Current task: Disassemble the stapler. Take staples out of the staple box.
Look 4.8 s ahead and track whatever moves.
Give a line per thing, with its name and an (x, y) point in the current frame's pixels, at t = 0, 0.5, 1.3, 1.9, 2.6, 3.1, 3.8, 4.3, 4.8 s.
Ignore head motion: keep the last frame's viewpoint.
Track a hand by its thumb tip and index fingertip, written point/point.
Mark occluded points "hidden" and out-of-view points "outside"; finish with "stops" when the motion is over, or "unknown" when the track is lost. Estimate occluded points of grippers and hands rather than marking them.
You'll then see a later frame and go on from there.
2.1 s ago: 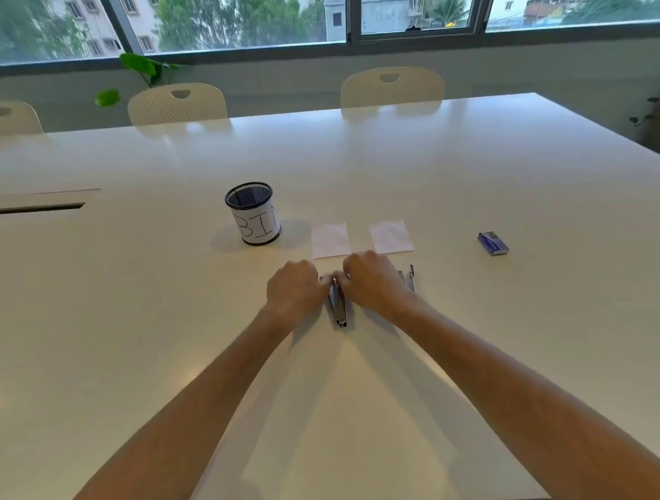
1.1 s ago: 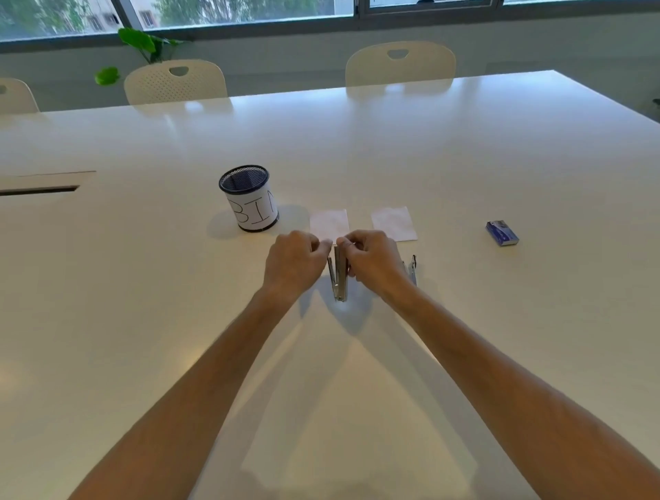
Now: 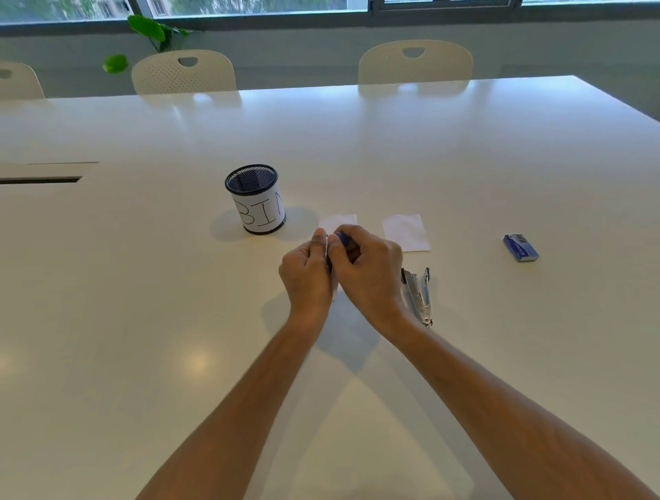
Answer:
metal stapler with blue tips: (334, 263) (283, 268) (291, 275) (323, 278) (340, 296) (344, 302) (378, 290) stops
left hand: (319, 230)/(336, 261) (259, 225)/(285, 237) (269, 230)/(295, 238) (300, 231)/(328, 245) (321, 249)/(327, 247) (316, 246)/(323, 243) (377, 233)/(391, 231) (502, 221)/(516, 221) (535, 252)/(515, 227)
right hand: (334, 234)/(331, 238) (314, 265)/(319, 266) (296, 296)/(302, 282) (316, 281)/(329, 286) (330, 285)/(345, 292) (331, 290)/(348, 299) (418, 252)/(433, 258) (544, 244)/(546, 248) (557, 239)/(541, 229)

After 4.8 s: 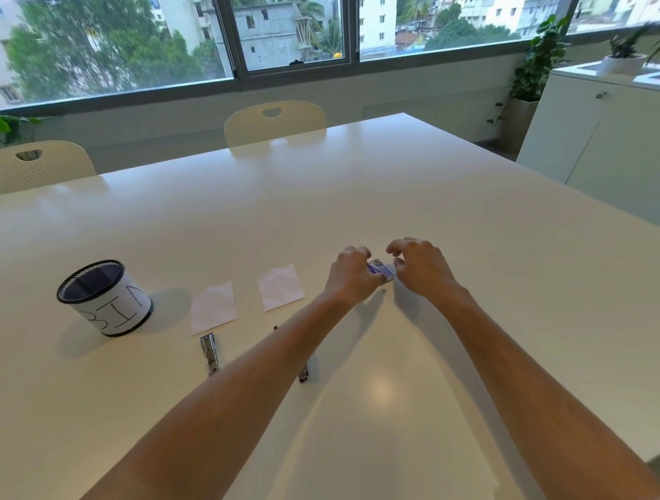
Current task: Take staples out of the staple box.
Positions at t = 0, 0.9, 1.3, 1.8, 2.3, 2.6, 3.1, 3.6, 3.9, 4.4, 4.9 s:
left hand: (385, 274)/(368, 255) (385, 273)/(383, 261) (379, 271)/(380, 271) (380, 279)/(385, 274) (385, 294)/(381, 294) (380, 293)/(377, 287) (381, 282)/(375, 281) (380, 284)/(376, 283) (382, 280)/(375, 277) (380, 276)/(374, 268) (381, 274)/(373, 266)
right hand: (400, 257)/(389, 251) (392, 260)/(376, 256) (392, 260)/(378, 255) (384, 259)/(373, 256) (384, 261)/(372, 266) (374, 257)/(366, 260) (374, 253)/(367, 255) (373, 247)/(364, 249) (368, 250)/(364, 252) stops

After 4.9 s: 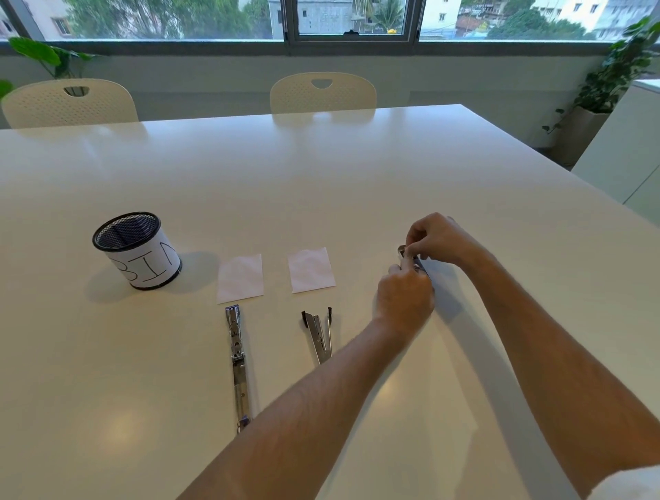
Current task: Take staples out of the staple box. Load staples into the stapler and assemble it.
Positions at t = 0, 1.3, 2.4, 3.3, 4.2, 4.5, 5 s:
metal stapler with blue tips: (238, 361) (238, 361) (238, 361) (238, 361) (220, 370) (220, 363) (212, 364)
small blue staple box: (414, 262) (416, 265) (424, 272) hidden (412, 275) stops
strip of staples: hidden (409, 256) (418, 258) hidden hidden (256, 289) (244, 285)
left hand: (421, 276)/(413, 266) (423, 290)/(413, 283) (428, 276)/(413, 260) (292, 261)/(281, 249) (233, 321)/(219, 338) (229, 312)/(222, 317) (213, 311)/(226, 323)
right hand: (412, 253)/(410, 253) (406, 253)/(408, 254) (418, 255)/(417, 257) (354, 250)/(343, 250) (258, 296)/(258, 291) (256, 293)/(254, 289) (247, 287)/(245, 285)

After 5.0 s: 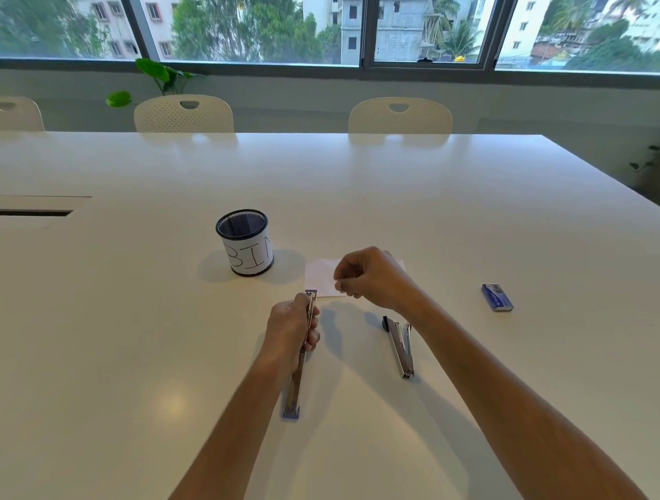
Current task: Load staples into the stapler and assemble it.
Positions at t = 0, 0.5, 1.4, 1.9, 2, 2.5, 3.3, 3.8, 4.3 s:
strip of staples: (337, 283) (318, 294) (329, 291) (312, 303) (312, 303) (313, 304) stops
left hand: (307, 303)/(317, 315) (310, 311)/(321, 312) (315, 317)/(319, 312) (313, 309)/(322, 310) (312, 310)/(321, 311) (310, 311)/(320, 311) (312, 312)/(321, 315) (314, 312)/(319, 314) (317, 314)/(325, 314)
right hand: (339, 285)/(338, 283) (323, 294)/(321, 293) (314, 303)/(309, 301) (312, 303)/(309, 301) (313, 302)/(311, 301) (316, 299)/(313, 299) (322, 303)/(307, 304) (322, 302)/(311, 303) (322, 314)/(318, 309)

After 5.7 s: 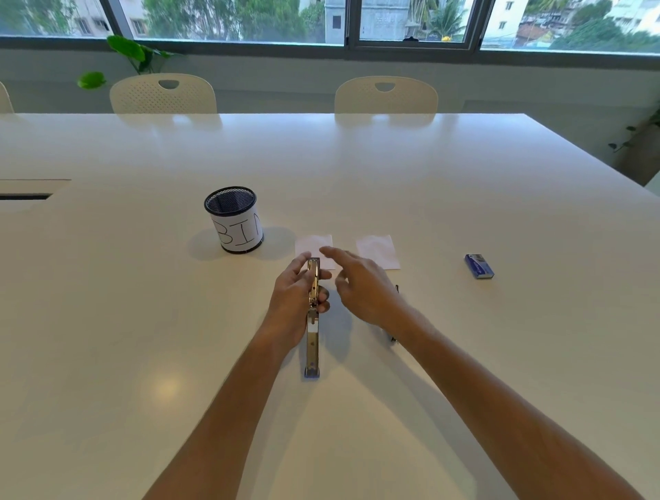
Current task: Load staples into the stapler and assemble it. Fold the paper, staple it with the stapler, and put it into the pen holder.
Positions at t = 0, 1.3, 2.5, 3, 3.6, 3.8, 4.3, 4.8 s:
metal stapler with blue tips: (312, 316) (310, 278) (319, 282) (316, 316) (310, 323) stops
left hand: (317, 271)/(316, 252) (277, 246)/(314, 257) (300, 261)/(310, 257) (299, 249)/(298, 234) (314, 259)/(307, 231) (311, 260)/(303, 231) (309, 269)/(301, 230) (311, 261)/(303, 230)
right hand: (340, 279)/(321, 245) (303, 283)/(299, 259) (308, 252)/(320, 254) (300, 282)/(319, 281) (289, 292)/(312, 256) (286, 282)/(313, 257) (319, 270)/(317, 228) (321, 265)/(315, 232)

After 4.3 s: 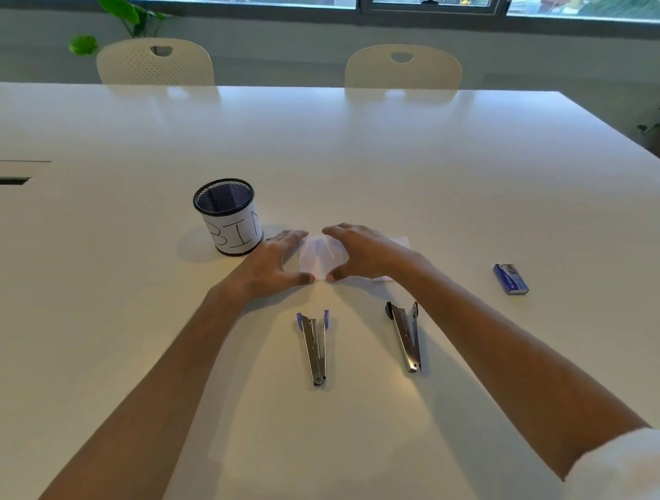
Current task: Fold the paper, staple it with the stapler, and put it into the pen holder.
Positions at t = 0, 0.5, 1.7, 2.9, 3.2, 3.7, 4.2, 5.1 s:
small white paper square: (321, 257) (321, 255) (333, 245) (326, 255) stops
left hand: (314, 276)/(305, 229) (316, 268)/(308, 231) (312, 247)/(309, 239) (324, 240)/(323, 243) (321, 241)/(321, 243) (316, 236)/(319, 240) (309, 236)/(312, 241) (300, 235)/(308, 244)
right hand: (326, 278)/(324, 227) (328, 272)/(321, 232) (338, 251)/(344, 229) (330, 262)/(332, 245) (328, 263)/(331, 245) (331, 239)/(327, 249) (329, 237)/(331, 257) (340, 238)/(330, 247)

